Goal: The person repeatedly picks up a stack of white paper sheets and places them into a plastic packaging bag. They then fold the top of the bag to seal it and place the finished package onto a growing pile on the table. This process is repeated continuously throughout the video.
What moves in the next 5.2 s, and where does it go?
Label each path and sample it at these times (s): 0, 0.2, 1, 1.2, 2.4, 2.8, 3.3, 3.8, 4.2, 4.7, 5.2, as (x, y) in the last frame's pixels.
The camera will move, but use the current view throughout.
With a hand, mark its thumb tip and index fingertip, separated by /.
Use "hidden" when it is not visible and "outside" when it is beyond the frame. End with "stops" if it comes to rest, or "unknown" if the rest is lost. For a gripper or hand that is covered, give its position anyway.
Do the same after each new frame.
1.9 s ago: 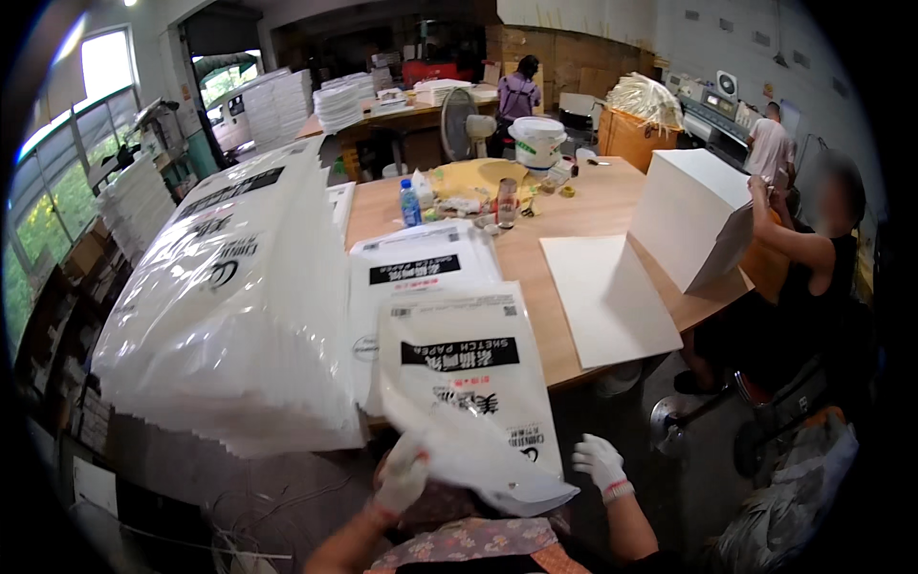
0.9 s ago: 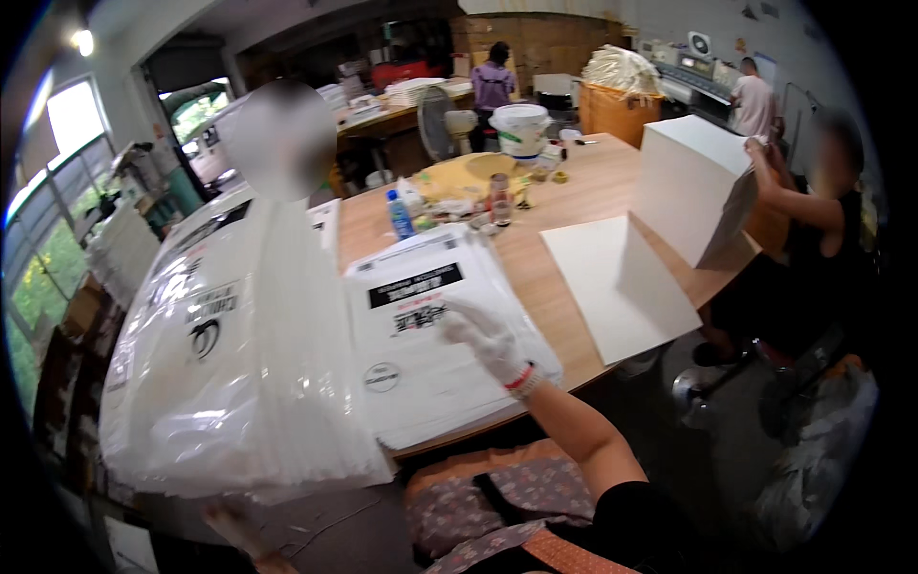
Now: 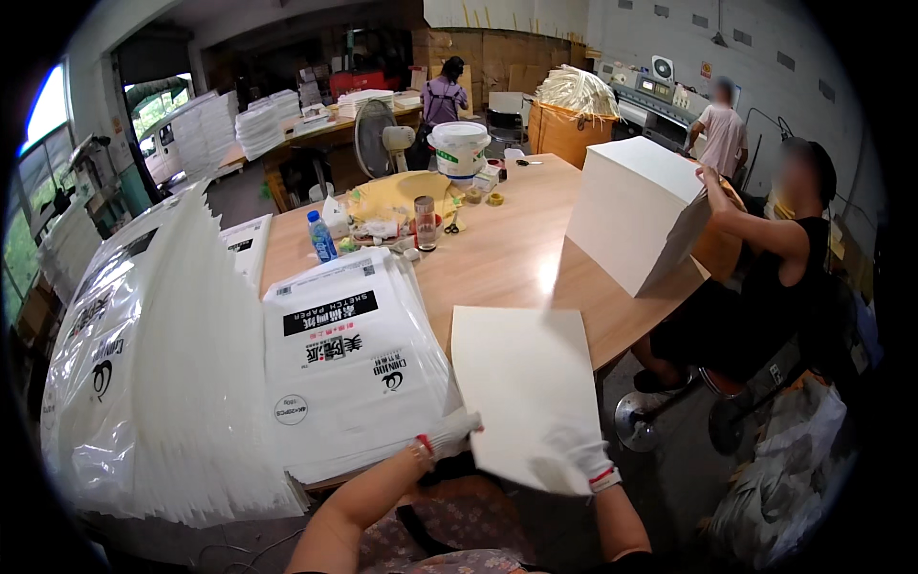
stack of white paper sheets: (526, 395) (520, 427) (513, 394) (462, 431) hidden hidden hidden hidden hidden hidden hidden
printed plastic packaging bag: (351, 359) (351, 359) (352, 356) (345, 356) (406, 453) (384, 433) (99, 307) (104, 347) stops
left hand: (483, 420)/(488, 413) (488, 476)/(481, 445) (376, 395)/(378, 397) (382, 343)/(388, 333) (347, 560)/(352, 556) (353, 509)/(356, 506) unknown
right hand: (551, 450)/(542, 440) (574, 442)/(553, 447) (532, 497)/(534, 484) (506, 499)/(522, 486) (516, 519)/(525, 487) (497, 486)/(488, 481) (220, 444)/(207, 411) (328, 499)/(321, 501) (480, 492)/(475, 491) (473, 496)/(469, 495) unknown

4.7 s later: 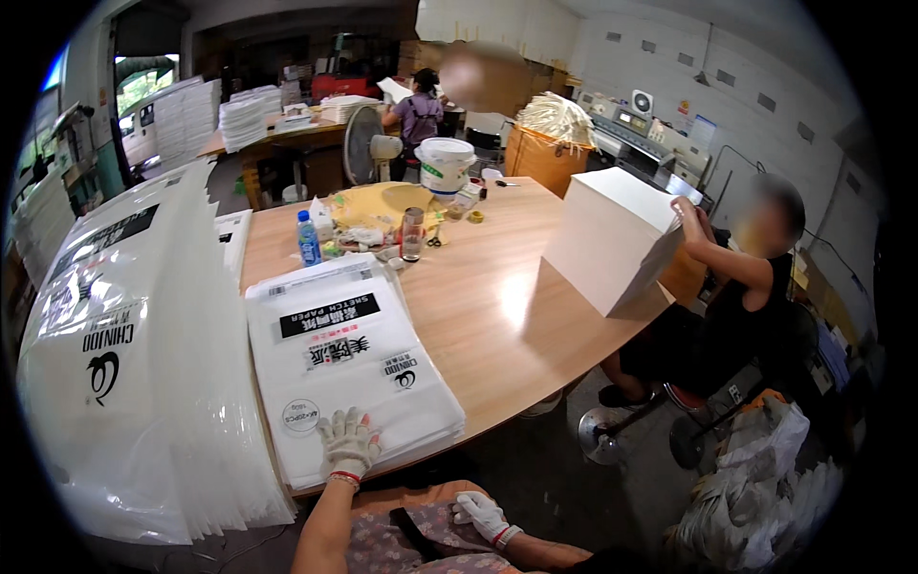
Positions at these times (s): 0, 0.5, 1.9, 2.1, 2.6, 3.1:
left hand: (377, 439)/(364, 417) (376, 438)/(365, 416) (379, 438)/(366, 415) (378, 437)/(365, 414) (374, 439)/(359, 416) (371, 474)/(363, 458)

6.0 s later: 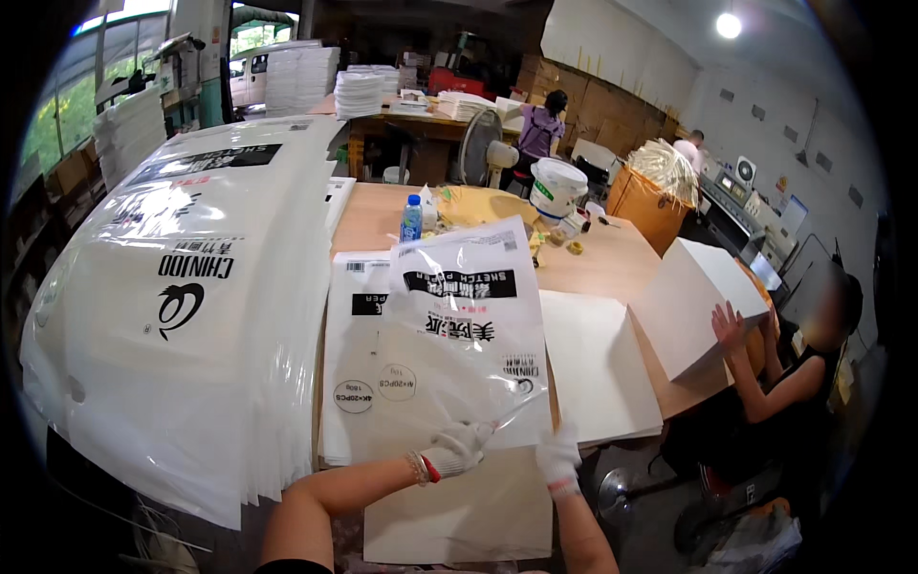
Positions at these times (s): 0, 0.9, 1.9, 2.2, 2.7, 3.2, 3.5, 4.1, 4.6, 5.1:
printed plastic packaging bag: (462, 337) (432, 448) (134, 258) (168, 257) stops
stack of white paper sheets: (600, 362) (600, 362) (600, 362) (600, 362) (591, 364) (597, 379) (553, 456) (575, 454) (496, 468) (460, 477)
printed plastic packaging bag: (359, 337) (359, 337) (359, 337) (359, 337) (359, 337) (359, 337) (359, 337) (409, 359) (410, 362) (451, 342)
left hand: (486, 443)/(492, 420) (329, 558)/(329, 554) unknown
right hand: (535, 430)/(560, 409) (527, 562)/(543, 537) (222, 417)/(215, 399) (479, 440)/(483, 417) (569, 425)/(584, 407) (581, 425)/(583, 414) (598, 477)/(584, 472) (574, 502)/(575, 491) (533, 503)/(543, 490) (535, 421)/(540, 415)

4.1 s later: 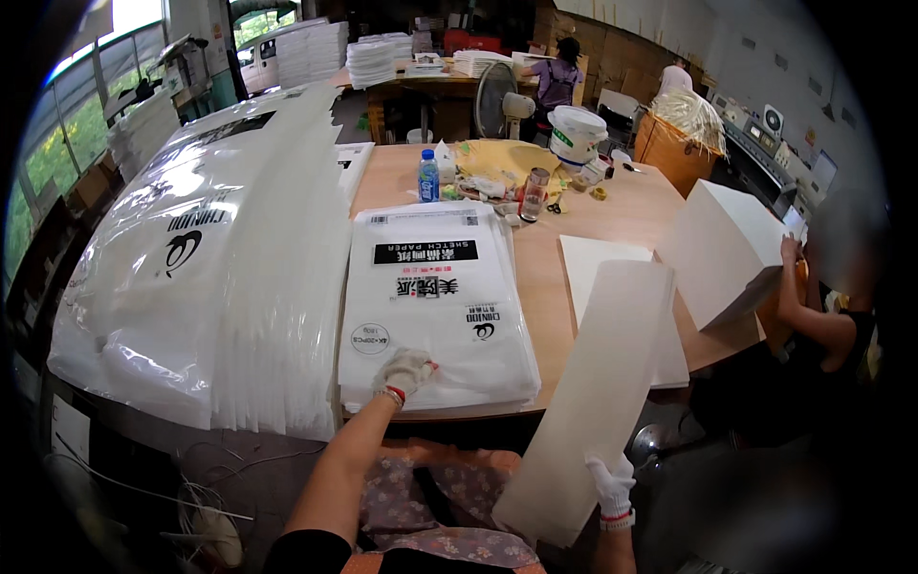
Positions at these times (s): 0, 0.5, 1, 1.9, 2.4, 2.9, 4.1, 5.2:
stack of white paper sheets: (595, 402) (513, 412) (484, 425) hidden hidden hidden hidden hidden
printed plastic packaging bag: (433, 304) (433, 306) (477, 288) (472, 401) (205, 165) (174, 227) stops
stack of white paper sheets: (602, 255) (602, 255) (602, 255) (602, 255) (602, 255) (602, 255) (643, 402) (423, 409)
printed plastic packaging bag: hidden hidden (450, 311) (450, 311) (450, 311) (450, 311) (450, 311) (424, 295)
left hand: (437, 365)/(429, 360) (520, 348)/(530, 333) (410, 361)/(412, 349) (407, 467)/(417, 465) unknown
right hand: (592, 454)/(594, 443) (551, 453)/(562, 440) (562, 370)/(568, 364) (568, 472)/(552, 472) (348, 313)/(328, 306) (467, 391)/(467, 371) (616, 427)/(609, 425) (545, 468)/(556, 461)

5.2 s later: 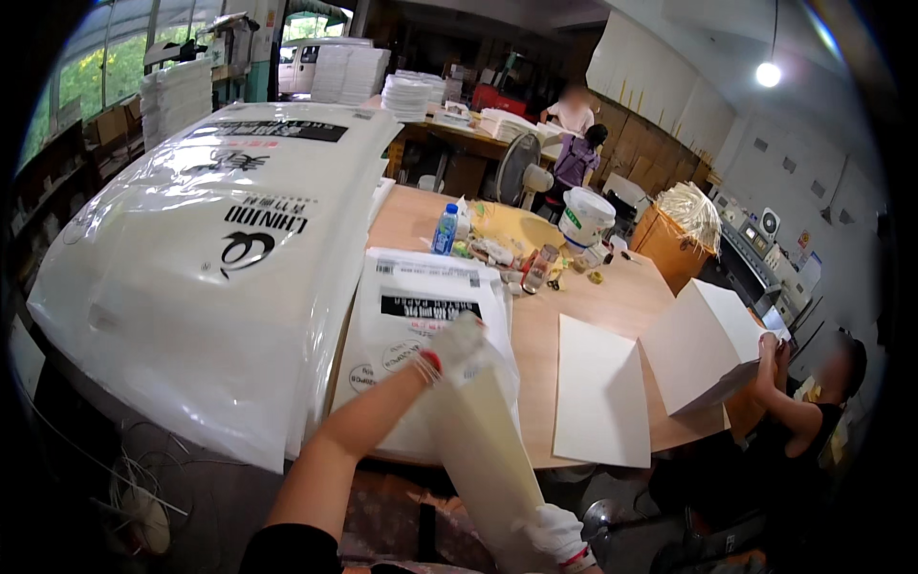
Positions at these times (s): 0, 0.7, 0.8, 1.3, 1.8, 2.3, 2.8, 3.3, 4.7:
stack of white paper sheets: (488, 452) (445, 494) (442, 494) hidden hidden hidden hidden hidden hidden
printed plastic packaging bag: (423, 344) (446, 374) (447, 374) (430, 475) (436, 429) (269, 174) (210, 200) stops
stack of white paper sheets: (600, 390) (600, 390) (600, 390) (600, 390) (600, 390) (600, 390) (600, 390) (601, 402) (532, 454)
printed plastic packaging bag: hidden hidden hidden (431, 317) (431, 317) (431, 317) (431, 317) (431, 317) (413, 353)
left hand: (482, 349)/(482, 342) (383, 454)/(382, 442) (363, 445)/(361, 433) (341, 543)/(341, 536) (444, 507)/(448, 507) unknown
right hand: (518, 520)/(528, 515) (525, 449)/(534, 449) (525, 451)/(534, 451) outside/(496, 572) (491, 528)/(479, 522) (442, 335)/(409, 316) (481, 400)/(491, 379) (571, 473)/(575, 467) (539, 540)/(542, 533)

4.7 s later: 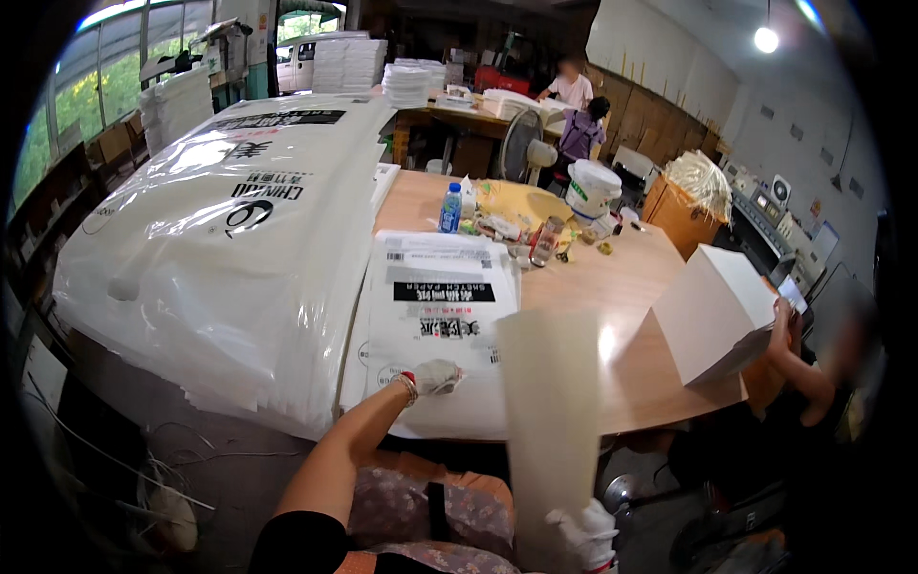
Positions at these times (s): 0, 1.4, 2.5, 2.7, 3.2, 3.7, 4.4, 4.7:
printed plastic packaging bag: (438, 330) (468, 443) (328, 148) (238, 159) (247, 168) stops
left hand: (458, 385)/(451, 381) (368, 512)/(371, 500) (62, 200)/(53, 183) (65, 174)/(65, 170) (368, 446)/(377, 436) (455, 410)/(452, 386) stops
right hand: (554, 517)/(557, 510) (522, 543)/(527, 534) (494, 264)/(475, 258) (359, 192)/(347, 178) (410, 241)/(385, 225) (516, 494)/(509, 491) (509, 492)/(503, 489) (508, 489)/(501, 487)

